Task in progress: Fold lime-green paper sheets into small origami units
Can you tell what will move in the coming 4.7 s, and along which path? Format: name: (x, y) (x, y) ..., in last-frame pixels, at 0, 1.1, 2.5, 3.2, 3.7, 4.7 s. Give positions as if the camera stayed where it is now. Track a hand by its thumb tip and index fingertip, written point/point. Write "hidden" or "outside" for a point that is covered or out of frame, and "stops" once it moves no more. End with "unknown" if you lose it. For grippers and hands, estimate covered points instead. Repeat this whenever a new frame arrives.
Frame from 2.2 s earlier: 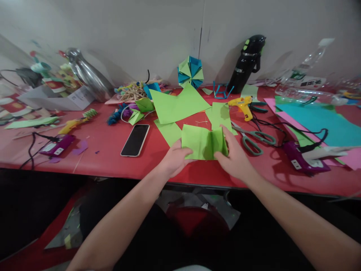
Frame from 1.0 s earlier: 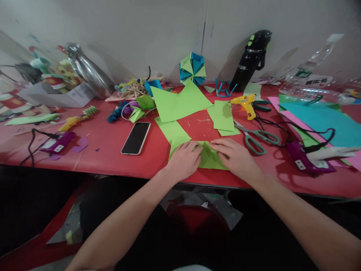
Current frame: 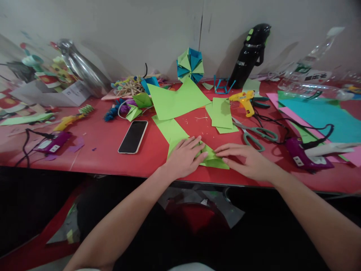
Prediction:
folded lime-green origami paper: (206, 157) (193, 159) (210, 143) (208, 143) (207, 145) (206, 146)
left hand: (205, 154)/(205, 146) (209, 156)/(203, 153) (200, 158)/(200, 158) (203, 165)/(202, 147) (206, 170)/(204, 150) (205, 178)/(200, 151)
right hand: (225, 159)/(215, 158) (208, 165)/(202, 161) (204, 165)/(207, 158) (205, 148)/(210, 151) (205, 143)/(211, 150) (203, 148)/(202, 146)

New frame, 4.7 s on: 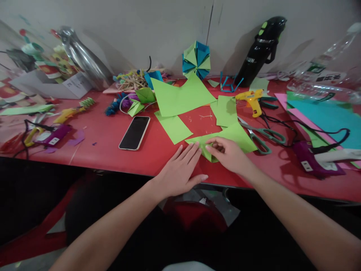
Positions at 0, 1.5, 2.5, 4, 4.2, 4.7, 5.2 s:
left hand: (208, 178)/(204, 150) (202, 168)/(195, 146) (205, 167)/(199, 148) (205, 166)/(194, 145) (206, 166)/(193, 144) (208, 171)/(201, 148) (199, 157)/(198, 148)
right hand: (207, 148)/(206, 145) (208, 149)/(207, 149) (208, 148)/(206, 145) (211, 164)/(201, 157) (213, 167)/(204, 160) (226, 166)/(218, 157) (242, 155)/(233, 152)

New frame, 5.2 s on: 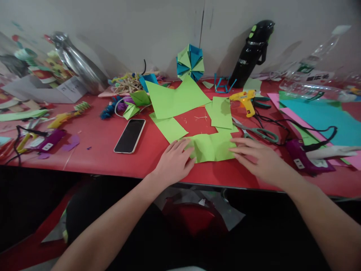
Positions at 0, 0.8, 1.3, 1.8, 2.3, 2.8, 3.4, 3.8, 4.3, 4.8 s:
folded lime-green origami paper: (210, 148) (214, 154) (215, 158) (212, 160) (212, 161) (211, 161) (212, 161) (212, 161) (213, 159) (214, 158)
left hand: (195, 158)/(194, 149) (210, 166)/(212, 146) (216, 172)/(213, 143) (217, 174)/(210, 137) (217, 173)/(213, 137) (214, 172)/(214, 139) (214, 169)/(215, 141) (216, 167)/(215, 141) (216, 165)/(214, 142) (216, 164)/(215, 143)
right hand: (236, 155)/(228, 153) (223, 143)/(230, 131) (226, 141)/(223, 138) (217, 151)/(209, 147) (216, 155)/(208, 147) (222, 154)/(210, 149) (221, 153)/(211, 149) (222, 153)/(211, 150) (222, 152)/(213, 150) (234, 158)/(223, 152)

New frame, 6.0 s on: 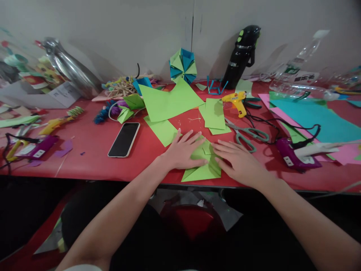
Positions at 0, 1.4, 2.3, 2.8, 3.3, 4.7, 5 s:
folded lime-green origami paper: (207, 160) (206, 159) (204, 159) (202, 148) (197, 148) (195, 157) (193, 161)
left hand: (209, 162)/(208, 139) (206, 151)/(204, 136) (197, 145)/(194, 145) (196, 146)/(193, 138) (192, 148)/(191, 143) (195, 149)/(193, 147) (194, 142)/(194, 145)
right hand: (218, 159)/(210, 151) (221, 165)/(219, 158) (214, 157)/(221, 150) (210, 148)/(208, 142) (207, 149)/(203, 142) (205, 139)/(211, 147) (205, 144)/(199, 143)

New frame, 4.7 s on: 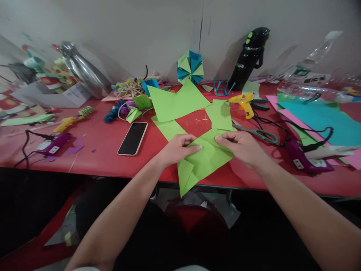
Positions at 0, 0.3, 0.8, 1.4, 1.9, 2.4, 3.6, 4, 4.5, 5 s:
folded lime-green origami paper: (203, 157) (201, 160) (199, 164) (191, 157) (201, 154) (200, 152) (203, 150) stops
left hand: (204, 148)/(201, 147) (202, 141)/(202, 145) (206, 143)/(204, 149) (193, 134)/(191, 140) (197, 145)/(198, 134) (196, 147)/(192, 135) (199, 146)/(194, 127) (201, 145)/(205, 133) (197, 137)/(201, 139) (198, 133)/(200, 139)
right hand: (214, 139)/(219, 147) (213, 144)/(207, 143) (209, 149)/(207, 149) (217, 146)/(215, 135) (217, 137)/(224, 146) (216, 137)/(220, 135) (211, 146)/(211, 143) (208, 147)/(204, 143) (211, 148)/(210, 153) (211, 153)/(208, 156)

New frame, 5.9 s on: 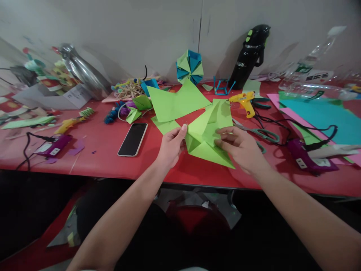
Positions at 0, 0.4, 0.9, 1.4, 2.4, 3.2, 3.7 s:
folded lime-green origami paper: (208, 137) (216, 166) (213, 163) (203, 134) (205, 145) (204, 146) (201, 143)
left hand: (188, 126)/(191, 132) (195, 129)/(201, 140) (208, 155)/(206, 158) (196, 137)/(195, 140) (199, 146)/(195, 142) (199, 139)/(198, 145) (194, 137)/(193, 139)
right hand: (214, 141)/(217, 135) (219, 159)/(213, 148) (225, 137)/(226, 128) (214, 148)/(210, 134) (213, 147)/(216, 137) (212, 150)/(205, 143) (203, 165)/(193, 151)

